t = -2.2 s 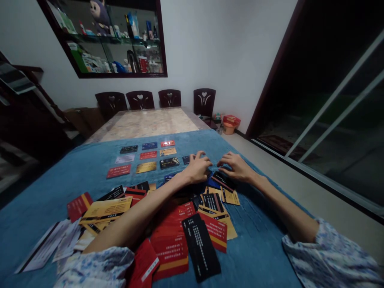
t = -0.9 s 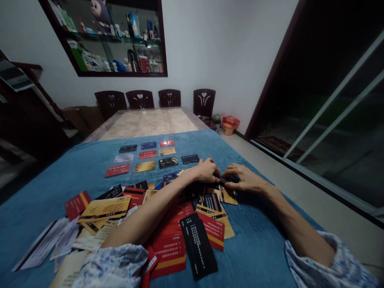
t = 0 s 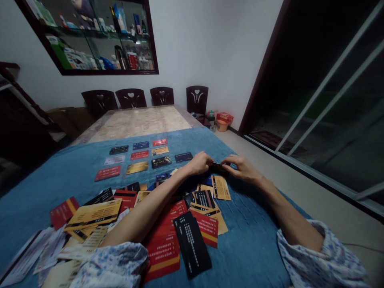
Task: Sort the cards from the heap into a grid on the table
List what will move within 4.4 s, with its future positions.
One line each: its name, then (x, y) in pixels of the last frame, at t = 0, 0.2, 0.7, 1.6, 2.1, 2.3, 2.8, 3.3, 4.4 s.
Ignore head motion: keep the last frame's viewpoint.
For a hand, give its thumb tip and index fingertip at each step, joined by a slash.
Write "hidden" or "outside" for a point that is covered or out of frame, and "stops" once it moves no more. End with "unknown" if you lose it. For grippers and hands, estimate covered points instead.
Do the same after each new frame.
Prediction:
black card with light lettering: (218, 169) (218, 166) (220, 166) (219, 165) (213, 167) (209, 169) (192, 168) (160, 168) (124, 162)
left hand: (209, 167)/(212, 170) (207, 165)/(216, 166) (208, 166)/(214, 159) (210, 170)/(211, 163) (205, 174)/(205, 165) (201, 175)/(201, 167) (184, 176)/(185, 167) (152, 178)/(154, 168) (117, 170)/(118, 164)

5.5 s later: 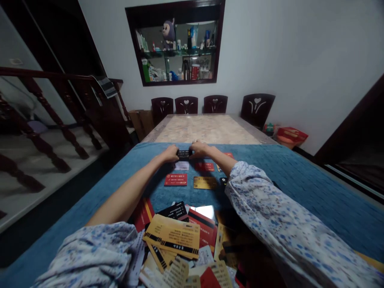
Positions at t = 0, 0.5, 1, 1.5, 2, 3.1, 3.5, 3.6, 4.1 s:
left hand: (176, 159)/(179, 155) (174, 159)/(178, 158) (175, 159)/(178, 158) (176, 159)/(179, 158) (175, 158)/(179, 153) (171, 180)/(178, 174) (169, 197)/(178, 193) (168, 200)/(178, 197) (174, 221)/(183, 220)
right hand: (190, 159)/(191, 154) (189, 160)/(190, 155) (192, 159)/(190, 155) (190, 159)/(189, 155) (194, 156)/(191, 151) (206, 179)/(204, 181) (201, 200)/(199, 200) (199, 205)/(198, 204) (192, 245)/(191, 226)

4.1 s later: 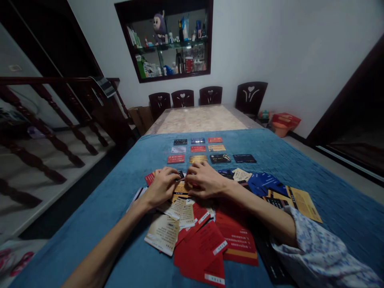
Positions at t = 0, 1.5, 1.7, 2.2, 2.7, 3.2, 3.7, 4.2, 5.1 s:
gold VIP card with black stripe: (181, 189) (185, 187) (185, 186) (184, 183) (183, 179) (184, 176) (182, 173) (183, 172) (186, 177)
left hand: (176, 182)/(182, 182) (179, 188)/(182, 190) (179, 191)/(184, 189) (173, 185)/(182, 185) (172, 182)/(181, 174) (172, 180)/(180, 173) (173, 177)/(178, 169) (175, 180)/(179, 165) (177, 184)/(181, 173)
right hand: (188, 193)/(188, 185) (195, 191)/(193, 189) (196, 190)/(194, 188) (196, 178)/(193, 182) (195, 176)/(189, 175) (189, 181)/(185, 172) (186, 180)/(186, 168) (189, 175)/(187, 166) (194, 184)/(192, 172)

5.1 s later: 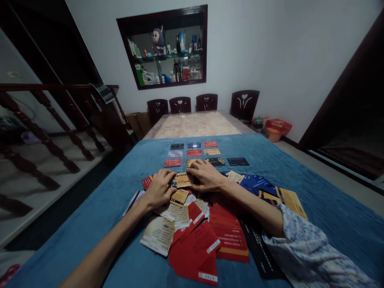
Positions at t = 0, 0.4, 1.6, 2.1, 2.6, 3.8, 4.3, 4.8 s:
gold VIP card with black stripe: (182, 180) (185, 178) (205, 157) (212, 152) stops
left hand: (173, 187)/(178, 176) (176, 186)/(181, 175) (200, 164)/(198, 160) (203, 158)/(203, 154) (207, 155)/(206, 153) (207, 156)/(207, 154) (206, 156)/(208, 154) (206, 154)/(207, 151)
right hand: (190, 187)/(188, 175) (193, 184)/(192, 176) (212, 164)/(213, 159) (216, 157)/(217, 154) (220, 154)/(219, 152) (220, 154)/(218, 154) (219, 155)/(217, 153) (217, 153)/(216, 151)

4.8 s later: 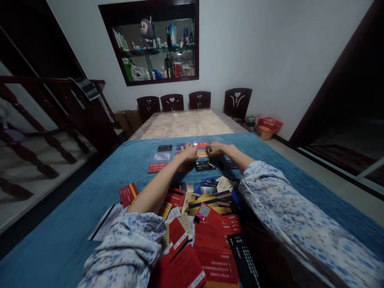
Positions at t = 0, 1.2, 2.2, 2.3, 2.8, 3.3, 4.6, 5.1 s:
black card with light lettering: (199, 190) (199, 190) (229, 204) (229, 203) (228, 203) (237, 193) (232, 201) (231, 200)
left hand: (196, 156)/(197, 153) (203, 169)/(206, 165) (215, 193)/(219, 190) (216, 194)/(219, 192) (221, 194)/(221, 193) (220, 195)/(228, 182) (219, 188)/(228, 188) (217, 186)/(223, 187)
right hand: (208, 156)/(207, 153) (232, 167)/(231, 170) (228, 188)/(227, 189) (227, 189)/(227, 189) (227, 187)/(228, 188) (237, 174)/(235, 177) (225, 175)/(220, 177) (223, 184)/(220, 181)

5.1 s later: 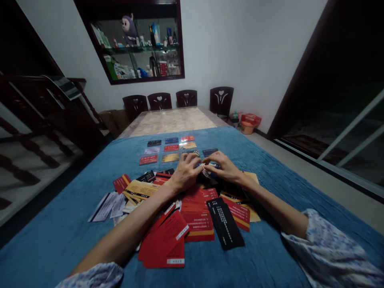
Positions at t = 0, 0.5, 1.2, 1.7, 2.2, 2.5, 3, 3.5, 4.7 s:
black card with light lettering: (206, 174) (205, 170) (205, 167) (204, 166) (204, 167) (202, 168) (192, 165) (181, 164) (163, 153)
left hand: (199, 168)/(204, 169) (198, 167)/(201, 165) (194, 168)/(200, 163) (194, 169)/(199, 161) (196, 174)/(198, 161) (193, 173)/(195, 164) (184, 173)/(186, 165) (171, 170)/(175, 161) (154, 159)/(158, 152)
right hand: (204, 167)/(202, 165) (209, 169)/(206, 168) (214, 165)/(207, 161) (212, 172)/(206, 158) (211, 171)/(206, 158) (208, 172)/(203, 160) (199, 172)/(195, 160) (187, 168)/(182, 158) (168, 157)/(167, 151)

